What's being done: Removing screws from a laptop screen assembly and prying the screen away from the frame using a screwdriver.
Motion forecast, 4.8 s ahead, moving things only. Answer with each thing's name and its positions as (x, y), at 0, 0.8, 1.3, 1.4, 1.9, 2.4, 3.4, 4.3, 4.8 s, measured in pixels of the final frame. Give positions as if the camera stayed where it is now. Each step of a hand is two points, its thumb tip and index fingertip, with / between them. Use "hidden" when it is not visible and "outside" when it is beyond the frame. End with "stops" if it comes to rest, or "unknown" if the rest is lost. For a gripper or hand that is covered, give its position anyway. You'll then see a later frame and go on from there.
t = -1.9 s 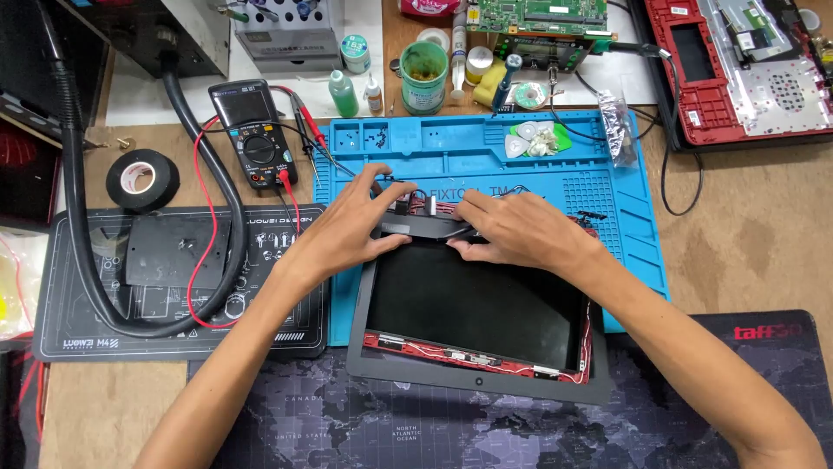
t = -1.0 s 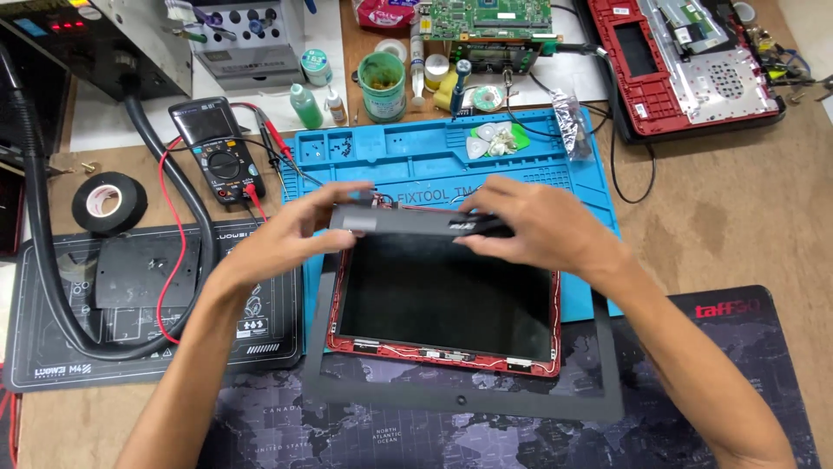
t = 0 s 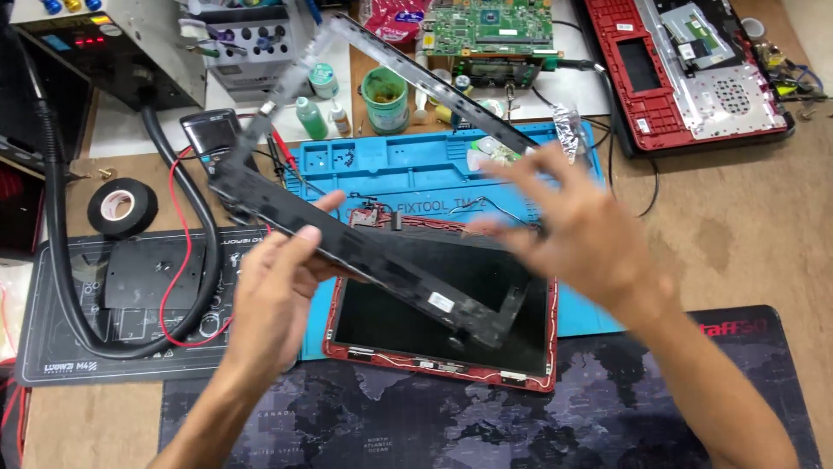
black plastic screen bezel: (384, 189) (647, 62) (676, 66) (677, 66) (660, 74) (683, 76) (691, 66) stops
black-handled pry tool: hidden (799, 52) (806, 81) (808, 81) (785, 84) hidden hidden hidden hidden
left hand: (312, 231)/(337, 212) (644, 3)/(638, 1) (647, 17)/(643, 21) (643, 16)/(643, 20) (643, 43)/(603, 37) (658, 29)/(655, 30) (381, 152)/(390, 128) (373, 201)/(372, 188) (375, 201)/(374, 186)
right hand: (475, 229)/(477, 164) (744, 73)/(761, 55) (754, 111)/(776, 101) (755, 111)/(779, 100) (754, 111)/(765, 107) (831, 35)/(822, 55) (498, 182)/(490, 169) (449, 189)/(444, 176) (451, 169)/(438, 150)

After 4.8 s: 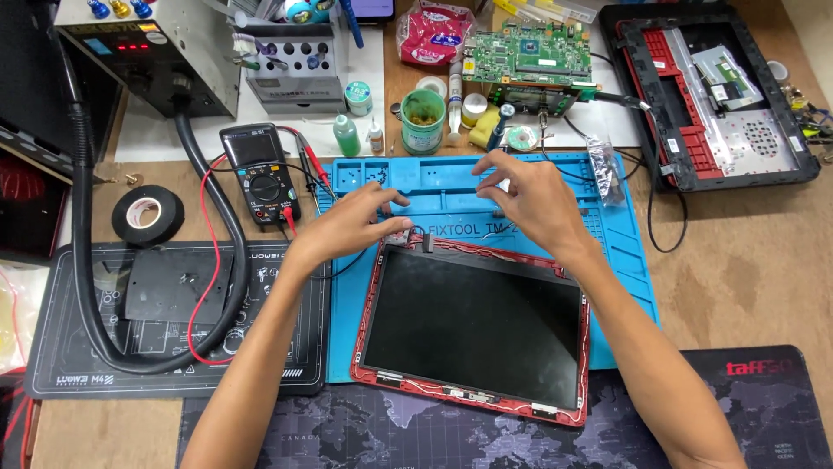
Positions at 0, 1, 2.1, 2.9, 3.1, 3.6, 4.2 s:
black-handled pry tool: hidden (528, 212) (286, 59) hidden hidden hidden hidden
small white plastic pick: (502, 186) (525, 172) hidden hidden hidden hidden hidden
left hand: (408, 221)/(405, 206) (408, 225)/(404, 205) (304, 121)/(301, 72) (273, 101)/(278, 61) (245, 93)/(254, 58) (237, 91)/(245, 57) (254, 91)/(262, 64)
right hand: (487, 194)/(476, 175) (535, 181)/(525, 173) (289, 43)/outside (290, 39)/(286, 33) (291, 36)/(280, 28) (280, 52)/(278, 49) (288, 66)/(291, 70)

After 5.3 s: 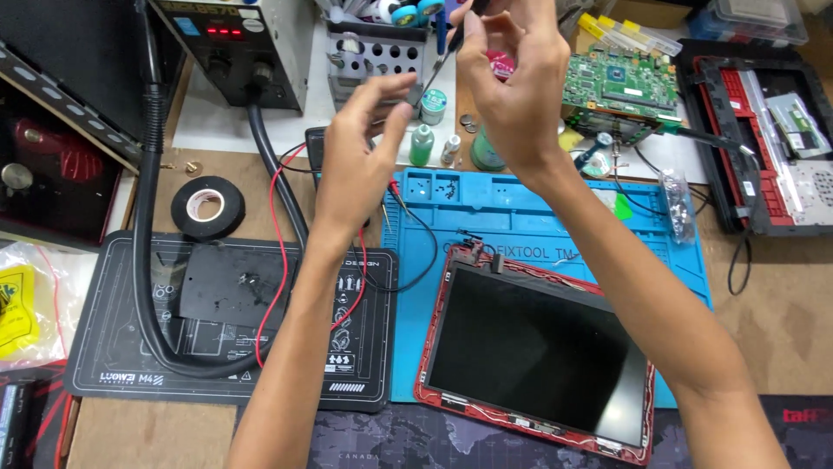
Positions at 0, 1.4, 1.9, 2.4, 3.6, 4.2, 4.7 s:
laptop screen assembly in red lid: (536, 354) (534, 357) (512, 392) (507, 398) stops
dark blue precision screwdriver: (446, 52) (665, 260) (546, 224) (542, 183) (555, 213) (542, 215) (534, 214)
left hand: (409, 109)/(418, 75) (442, 253)/(437, 263) (451, 373)/(407, 383) (493, 282)/(465, 298) (538, 240)/(552, 239) (519, 246)/(529, 249) (516, 245)/(516, 245)
right hand: (468, 21)/(468, 2) (643, 270)/(641, 272) (522, 242)/(524, 235) (556, 200)/(531, 180) (557, 214)/(596, 173) (538, 211)/(585, 177) (547, 218)/(565, 179)

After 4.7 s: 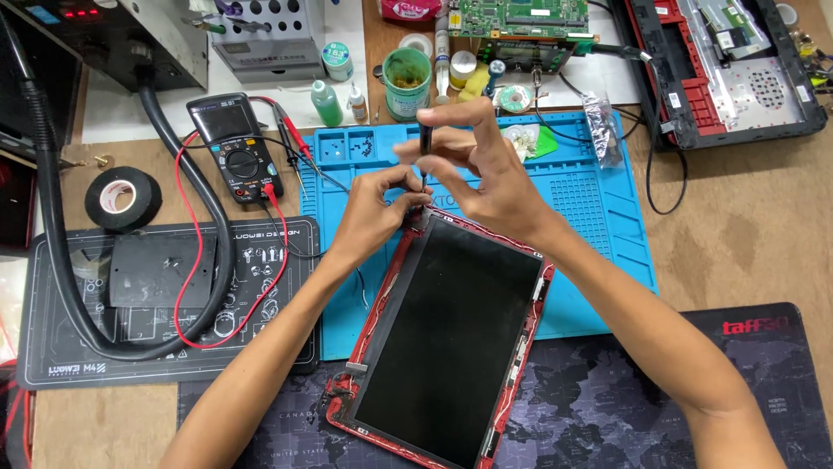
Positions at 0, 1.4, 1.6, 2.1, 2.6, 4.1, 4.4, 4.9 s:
dark blue precision screwdriver: (424, 159) (425, 157) (433, 152) (436, 144) (486, 105) (567, 55) (554, 52) (470, 152)
left hand: (428, 195)/(427, 194) (436, 173)/(422, 164) (437, 166)/(455, 142) (443, 175)/(427, 143) (423, 190)/(421, 174) (431, 142)/(429, 137) (422, 127)/(423, 130) (455, 176)/(473, 140)
right hand: (423, 159)/(422, 115) (412, 207)/(421, 198) (419, 200)/(422, 201) (420, 200)/(418, 198) (439, 167)/(431, 160) (505, 106)/(505, 98) (499, 112)/(490, 106) (446, 201)/(440, 195)

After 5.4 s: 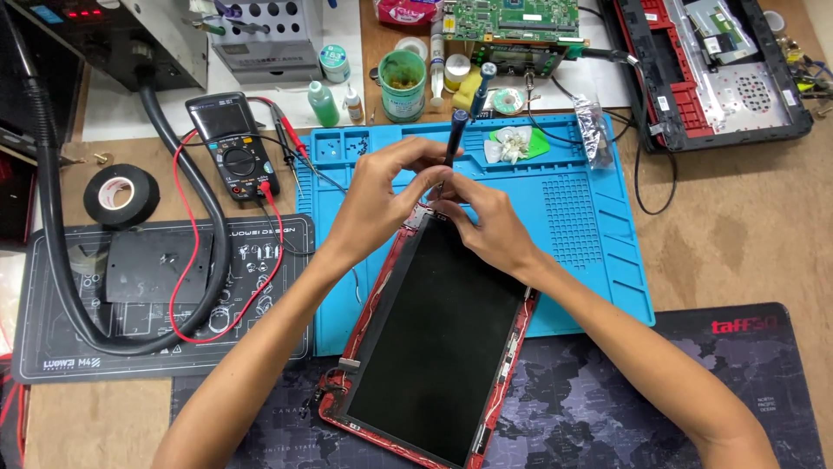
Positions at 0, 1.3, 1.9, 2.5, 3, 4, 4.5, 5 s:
dark blue precision screwdriver: (449, 156) (470, 168) (440, 166) (443, 157) (463, 150) (470, 142) (456, 154) (465, 161)
left hand: (445, 168)/(462, 151) (474, 180)/(465, 169) (445, 165)/(467, 158) (457, 174)/(478, 140) (450, 207)/(437, 152) (428, 191)/(437, 173) (430, 167)/(437, 150) (473, 174)/(459, 157)
right hand: (436, 202)/(432, 196) (443, 211)/(446, 197) (431, 204)/(433, 205) (436, 200)/(435, 200) (441, 191)/(442, 188) (448, 187)/(447, 181) (439, 196)/(445, 195) (433, 206)/(438, 188)

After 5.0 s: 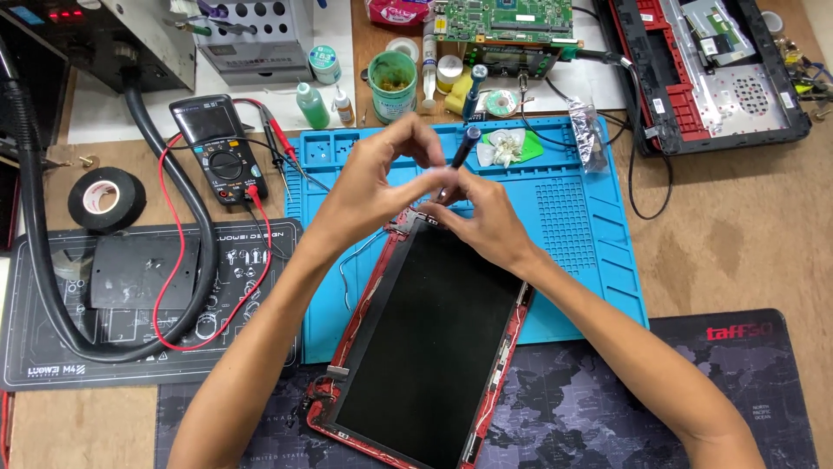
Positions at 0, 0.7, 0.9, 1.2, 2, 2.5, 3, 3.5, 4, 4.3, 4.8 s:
laptop screen assembly in red lid: (426, 347) (426, 347) (426, 347) (431, 347) (445, 293) (417, 282) (397, 338) (448, 311) (485, 314) stops
dark blue precision screwdriver: (454, 165) (443, 168) (464, 125) (400, 186) (537, 139) (617, 166) (582, 151) (565, 116) (486, 143) (476, 151) (467, 156)
left hand: (460, 180)/(446, 163) (403, 192)/(383, 182) (404, 220)/(383, 209) (399, 200)/(396, 208) (348, 288)/(344, 244) (347, 200)/(349, 183) (408, 204)/(421, 192) (436, 188)/(445, 183) (435, 214)/(424, 196) (427, 223)/(414, 204) (405, 202)/(409, 193)
right hand: (423, 211)/(428, 192) (420, 206)/(430, 201) (450, 169)/(440, 168) (432, 219)/(442, 232) (545, 186)/(534, 192) (621, 213)/(592, 222) (564, 212)/(550, 189) (523, 172)/(521, 155) (459, 179)/(460, 168) (454, 184)/(451, 175) (451, 185)/(457, 185)

